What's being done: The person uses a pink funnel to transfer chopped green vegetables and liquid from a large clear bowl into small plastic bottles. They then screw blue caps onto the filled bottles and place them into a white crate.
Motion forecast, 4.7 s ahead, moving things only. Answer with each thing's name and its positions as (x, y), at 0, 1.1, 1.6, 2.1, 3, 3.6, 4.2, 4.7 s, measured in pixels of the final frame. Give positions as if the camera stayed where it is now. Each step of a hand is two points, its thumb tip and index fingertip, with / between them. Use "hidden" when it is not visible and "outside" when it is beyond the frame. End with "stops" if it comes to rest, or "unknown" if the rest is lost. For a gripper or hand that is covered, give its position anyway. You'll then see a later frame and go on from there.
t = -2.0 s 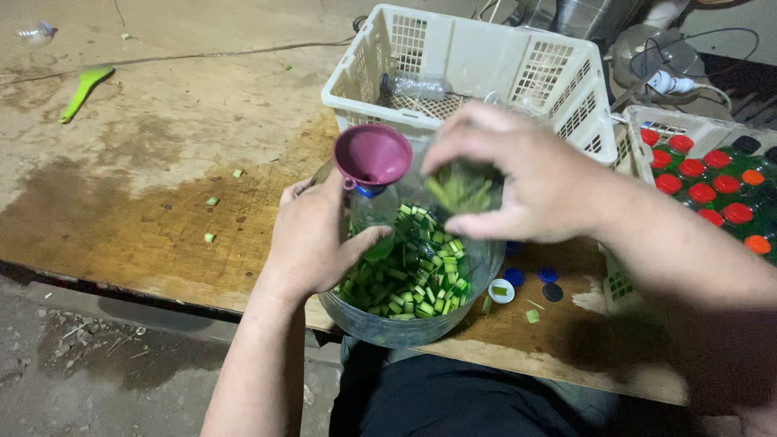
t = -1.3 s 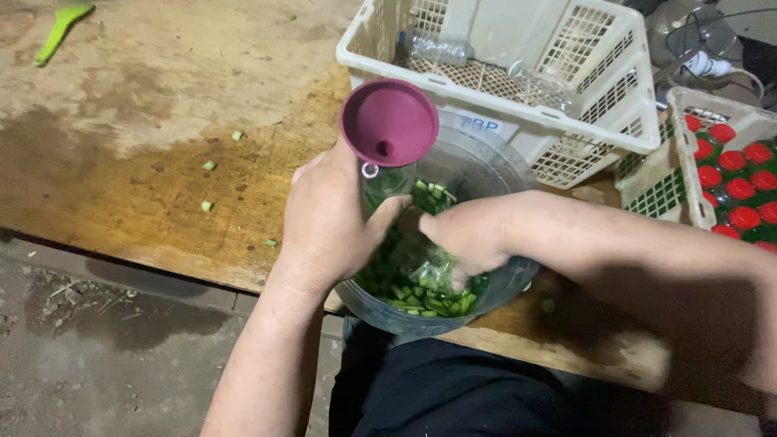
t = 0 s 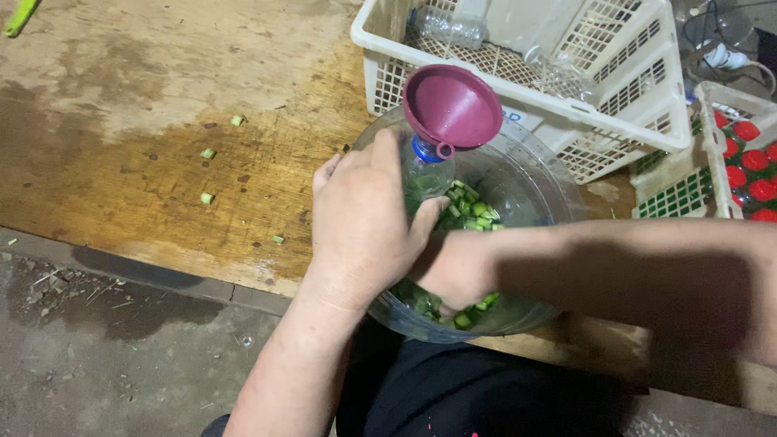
pink funnel: (452, 109) (443, 123) (464, 154) (465, 154) stops
small plastic bottle with blue neck ring: (426, 177) (431, 198) (441, 214) stops
clear plastic scoop cup: hidden (582, 212) (599, 107) (569, 93) (583, 72) (578, 84) (577, 79) (569, 83)
large clear bowl of chopped vegetables: (461, 228) (479, 242) stops
left hand: (438, 205)/(397, 137) (449, 216)/(419, 135) (449, 238)/(433, 156) (451, 239)/(440, 148) (451, 238)/(440, 145) (453, 239)/(435, 153) (451, 236)/(432, 157) (453, 235)/(429, 157)
right hand: (449, 318)/(393, 269) (593, 253)/(560, 175) (583, 176)/(587, 64) (581, 161)/(557, 63) (580, 149)/(567, 37) (579, 151)/(571, 51) (575, 142)/(565, 52) (560, 137)/(557, 58)

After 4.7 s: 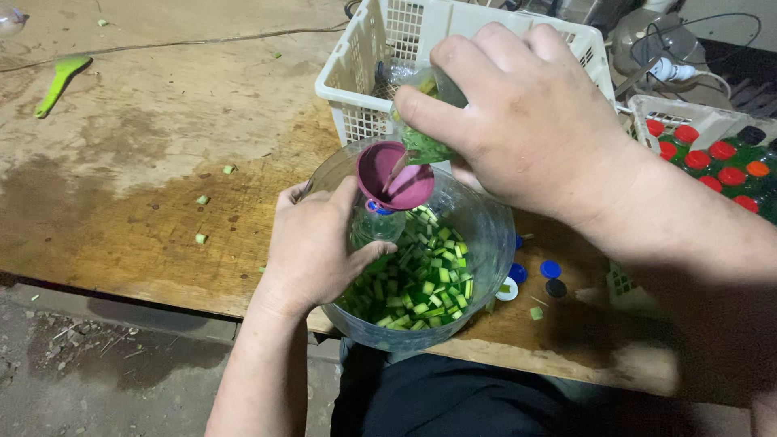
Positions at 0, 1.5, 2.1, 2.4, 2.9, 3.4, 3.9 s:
pink funnel: (395, 176) (379, 165) (385, 162) (393, 169) stops
clear plastic scoop cup: (427, 119) (442, 202) (454, 192) (480, 169) (477, 127) (453, 108) (449, 98)
large clear bowl of chopped vegetables: (410, 248) (408, 277) (408, 274) (409, 269) stops
right hand: (438, 158)/(407, 104) (433, 234)/(436, 166) (435, 220)/(452, 155) (453, 195)/(476, 132) (467, 173)/(458, 106) (461, 149)/(433, 99) (471, 113)/(431, 90)

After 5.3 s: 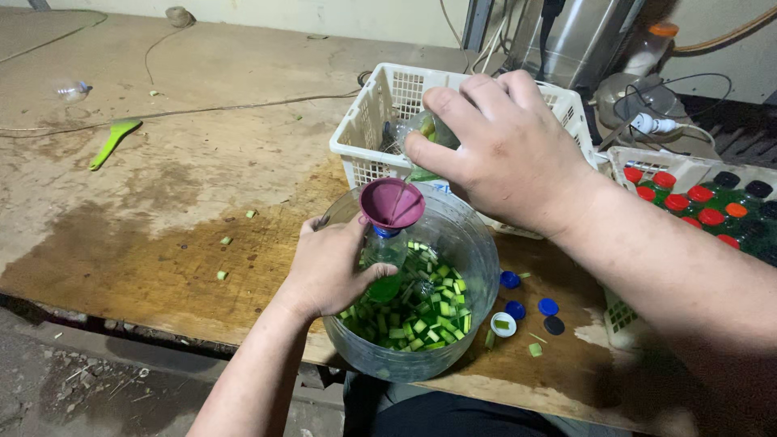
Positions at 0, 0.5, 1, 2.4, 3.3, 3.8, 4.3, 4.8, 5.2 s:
pink funnel: (392, 204) (392, 203) (385, 197) (377, 180) (364, 175) (369, 184) (375, 189) (383, 195) (384, 196)
small plastic bottle with blue neck ring: (384, 259) (384, 259) (381, 254) (369, 235) (367, 235) (373, 242) (372, 246) stops
clear plastic scoop cup: (429, 146) (429, 146) (451, 176) (397, 328) (426, 255) (444, 205) (453, 179) (432, 152) (419, 154)
large clear bowl of chopped vegetables: (409, 286) (409, 285) (408, 286) (397, 266) (402, 274) (405, 280) stops
left hand: (395, 270)/(372, 215) (394, 271)/(373, 218) (392, 266)/(366, 212) (381, 246)/(350, 199) (382, 242)/(354, 202) (384, 250)/(358, 203) (385, 253)/(362, 202) (386, 259)/(362, 209) (385, 260)/(363, 205)
right hand: (442, 151)/(417, 142) (440, 153)/(416, 142) (451, 213)/(431, 154) (430, 339)/(410, 314) (444, 294)/(411, 223) (453, 249)/(429, 173) (463, 217)/(429, 151) (457, 203)/(411, 140) (452, 203)/(399, 145)

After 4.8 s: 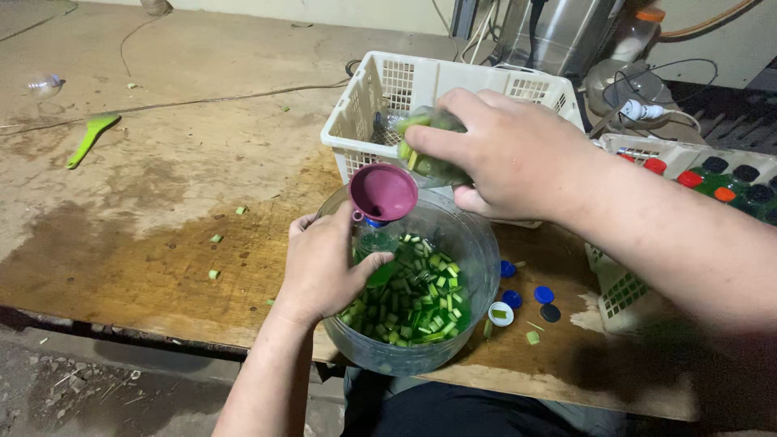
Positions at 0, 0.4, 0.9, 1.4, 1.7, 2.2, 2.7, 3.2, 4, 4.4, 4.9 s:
pink funnel: (382, 193) (383, 194) (386, 194) (386, 196) (387, 196) (387, 196) (382, 191) (373, 185) (375, 179) (372, 176) (365, 175)
small plastic bottle with blue neck ring: (375, 249) (373, 250) (374, 249) (374, 250) (375, 249) (375, 249) (375, 246) (365, 237) stops
clear plastic scoop cup: (433, 149) (420, 152) (411, 150) (410, 146) (411, 143) (407, 141) (444, 199) (416, 300) (391, 324) (398, 310) (409, 287)
large clear bowl of chopped vegetables: (408, 279) (408, 281) (407, 279) (407, 279) (407, 278) (408, 278) (407, 278) (406, 276) (396, 265) (395, 263) (407, 269)
left hand: (388, 258)/(361, 209) (387, 259)/(362, 204) (387, 260)/(362, 206) (388, 261)/(362, 207) (389, 261)/(363, 207) (389, 261)/(362, 212) (387, 257)/(360, 210) (379, 249)/(351, 198) (379, 245)/(346, 201) (377, 241)/(342, 196) (381, 242)/(349, 198)
right hand: (460, 200)/(412, 137) (455, 200)/(400, 143) (448, 196)/(390, 145) (452, 195)/(392, 141) (453, 189)/(393, 136) (448, 187)/(387, 135) (456, 239)/(434, 168) (436, 323)/(392, 272) (416, 331)/(380, 302) (412, 330)/(358, 312) (442, 317)/(396, 264)

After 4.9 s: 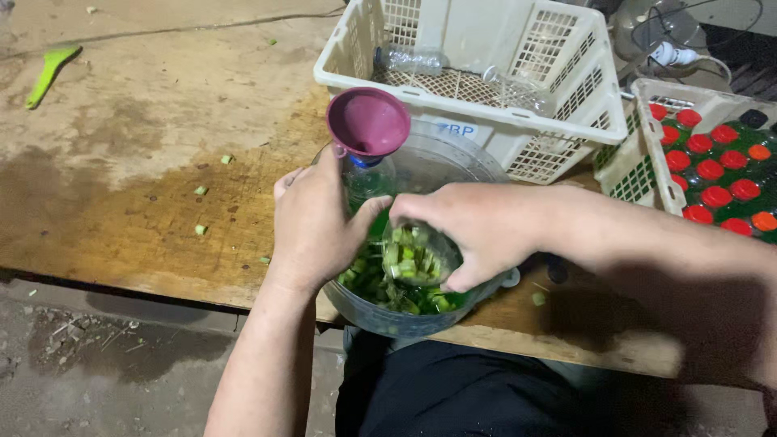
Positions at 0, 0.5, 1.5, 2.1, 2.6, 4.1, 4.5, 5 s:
pink funnel: (368, 123) (367, 126) (372, 131) (370, 131) (377, 135) (387, 150) stops
small plastic bottle with blue neck ring: (368, 191) (372, 196) (371, 198) (369, 197) (371, 200) (374, 212) stops
clear plastic scoop cup: (418, 252) (447, 208) (474, 165) (478, 204) (499, 188) (520, 132) stops
left hand: (386, 203)/(349, 151) (386, 206)/(351, 159) (387, 209)/(351, 158) (386, 209)/(350, 157) (388, 212)/(354, 153) (392, 224)/(361, 166) stops
right hand: (454, 285)/(403, 228) (467, 243)/(424, 177) (490, 202)/(459, 113) (490, 209)/(447, 145) (485, 176)/(461, 151) (459, 139)/(435, 118) (459, 133)/(434, 101) (460, 130)/(434, 103)

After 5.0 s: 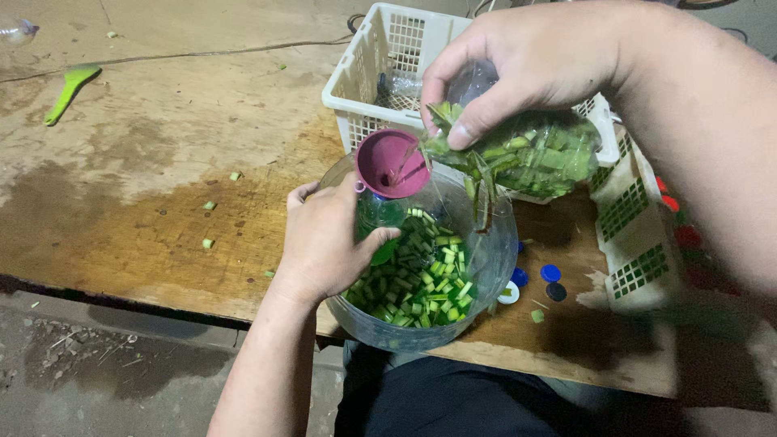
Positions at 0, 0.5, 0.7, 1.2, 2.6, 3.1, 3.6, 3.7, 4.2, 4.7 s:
pink funnel: (393, 164) (385, 158) (386, 157) (381, 153) (390, 160) (395, 170) (404, 179) stops
clear plastic scoop cup: (512, 146) (497, 208) (504, 208) (486, 212) (479, 227) (495, 208) (515, 161) (515, 158) (511, 156) (506, 155)
right hand: (460, 146)/(437, 122) (499, 188)/(477, 164) (515, 173)/(488, 151) (461, 223)/(466, 176) (465, 244)/(449, 207) (486, 232)/(456, 193) (496, 202)/(451, 164) (492, 205)/(445, 164) (484, 208)/(440, 163) (485, 200)/(429, 150)

